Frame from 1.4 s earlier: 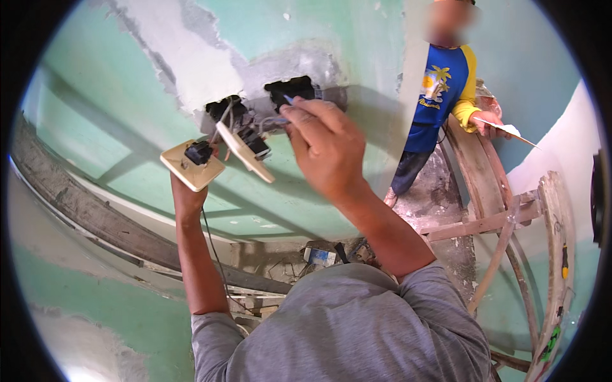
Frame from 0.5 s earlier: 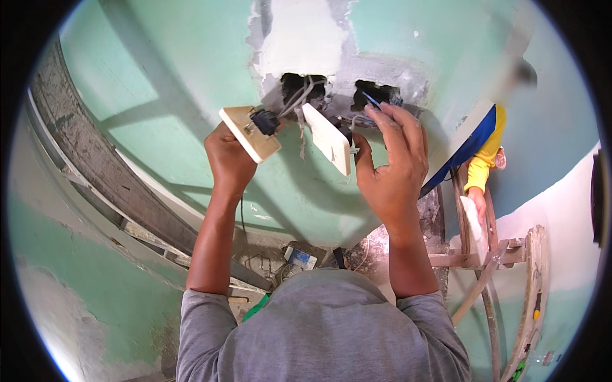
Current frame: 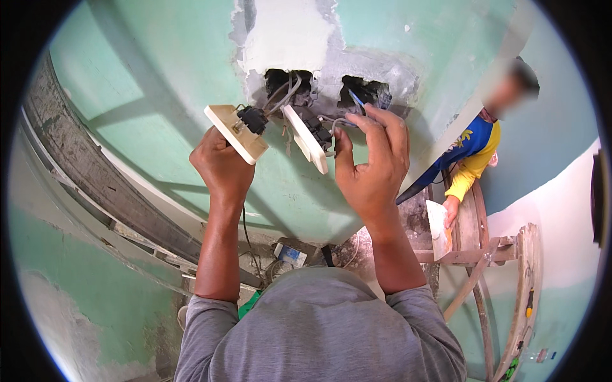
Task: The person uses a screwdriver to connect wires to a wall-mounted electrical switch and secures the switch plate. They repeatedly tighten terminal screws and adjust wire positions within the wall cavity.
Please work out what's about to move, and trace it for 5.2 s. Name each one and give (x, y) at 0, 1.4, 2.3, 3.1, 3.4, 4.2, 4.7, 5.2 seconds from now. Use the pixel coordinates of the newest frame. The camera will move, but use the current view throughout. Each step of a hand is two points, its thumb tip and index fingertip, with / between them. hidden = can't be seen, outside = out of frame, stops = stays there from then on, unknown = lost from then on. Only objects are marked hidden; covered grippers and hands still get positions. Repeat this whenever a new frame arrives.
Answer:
beige socket plate with black terminal block: (238, 131) (219, 136) (229, 127) (234, 129) (228, 133) (224, 134) (237, 128) (232, 122)
cream wired switch plate: (306, 138) (310, 140) (314, 135) (323, 129) (318, 131) (315, 132) (321, 134) (311, 131)
thin grey wire: (246, 229) (264, 220) (265, 223) (272, 226) (266, 217) (263, 220) (264, 219) (242, 223)
left hand: (249, 129)/(241, 120) (250, 126)/(246, 126) (250, 137)/(254, 138) (262, 130)/(265, 130) (261, 125)/(258, 121) (260, 125)/(254, 124) (266, 132)/(267, 134) (254, 134)/(260, 130)
right hand: (344, 133)/(354, 117) (360, 126)/(360, 111) (361, 122)/(357, 107) (367, 117)/(364, 102) (369, 114)/(366, 97) (370, 114)/(363, 100) (313, 164)/(312, 151) (273, 130)/(267, 119)

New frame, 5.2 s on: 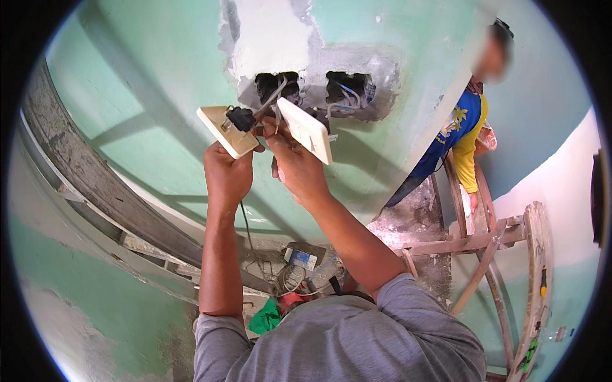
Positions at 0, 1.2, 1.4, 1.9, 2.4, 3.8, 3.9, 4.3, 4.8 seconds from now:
beige socket plate with black terminal block: (229, 129) (211, 135) (212, 136) (213, 136) (211, 143) (195, 150) (196, 151) (194, 150) (195, 146)
cream wired switch plate: (305, 130) (319, 141) (304, 139) (315, 139) (299, 150) (313, 147) (310, 148) (302, 148) (302, 146)
thin grey wire: (247, 224) (218, 217) (214, 220) (222, 218) (218, 220) (219, 230) (219, 231) (223, 223) (219, 219)
left hand: (251, 138)/(257, 134) (235, 133)/(230, 116) (234, 135)/(231, 116) (240, 131)/(235, 116) (235, 139)/(234, 126) (217, 143)/(216, 132) (217, 144)/(216, 133) (216, 142)/(213, 129) (212, 144)/(206, 127)
right hand: (269, 133)/(262, 123) (357, 103)/(334, 102) (353, 107)/(330, 105) (362, 103)/(338, 103) (334, 123)/(317, 125) (349, 113)/(326, 114) (348, 114)/(324, 115) (342, 114)/(317, 115) (341, 113)/(317, 114)

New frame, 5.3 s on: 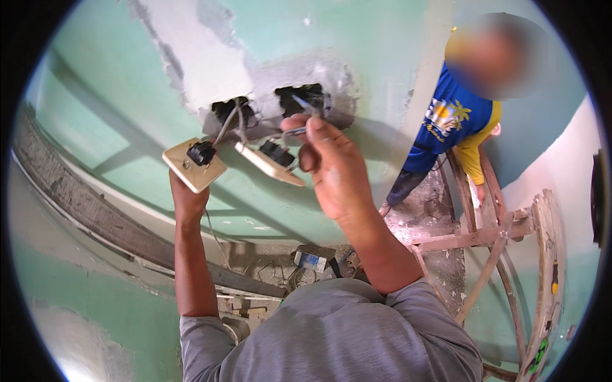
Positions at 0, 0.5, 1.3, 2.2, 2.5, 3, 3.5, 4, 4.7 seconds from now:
cream wired switch plate: (271, 163) (275, 164) (276, 162) (281, 161) (276, 162) (283, 161) (279, 163) (270, 164) (270, 164)
thin grey wire: (212, 229) (215, 239) (213, 238) (198, 236) (204, 238) (205, 251) (208, 208) (279, 228) (369, 245)
left hand: (209, 166)/(204, 149) (212, 162)/(207, 143) (219, 164)/(215, 141) (199, 172)/(190, 146) (200, 175)/(192, 150) (201, 178)/(201, 172) (197, 234)/(197, 228) (270, 243)/(273, 236) (369, 247)/(374, 240)
right hand: (315, 120)/(292, 123) (320, 118)/(296, 121) (330, 112)/(305, 117) (324, 114)/(297, 118) (321, 117)/(293, 121) (330, 118)/(304, 117) (341, 130)/(320, 125) (275, 232)/(271, 222) (367, 256)/(363, 256)

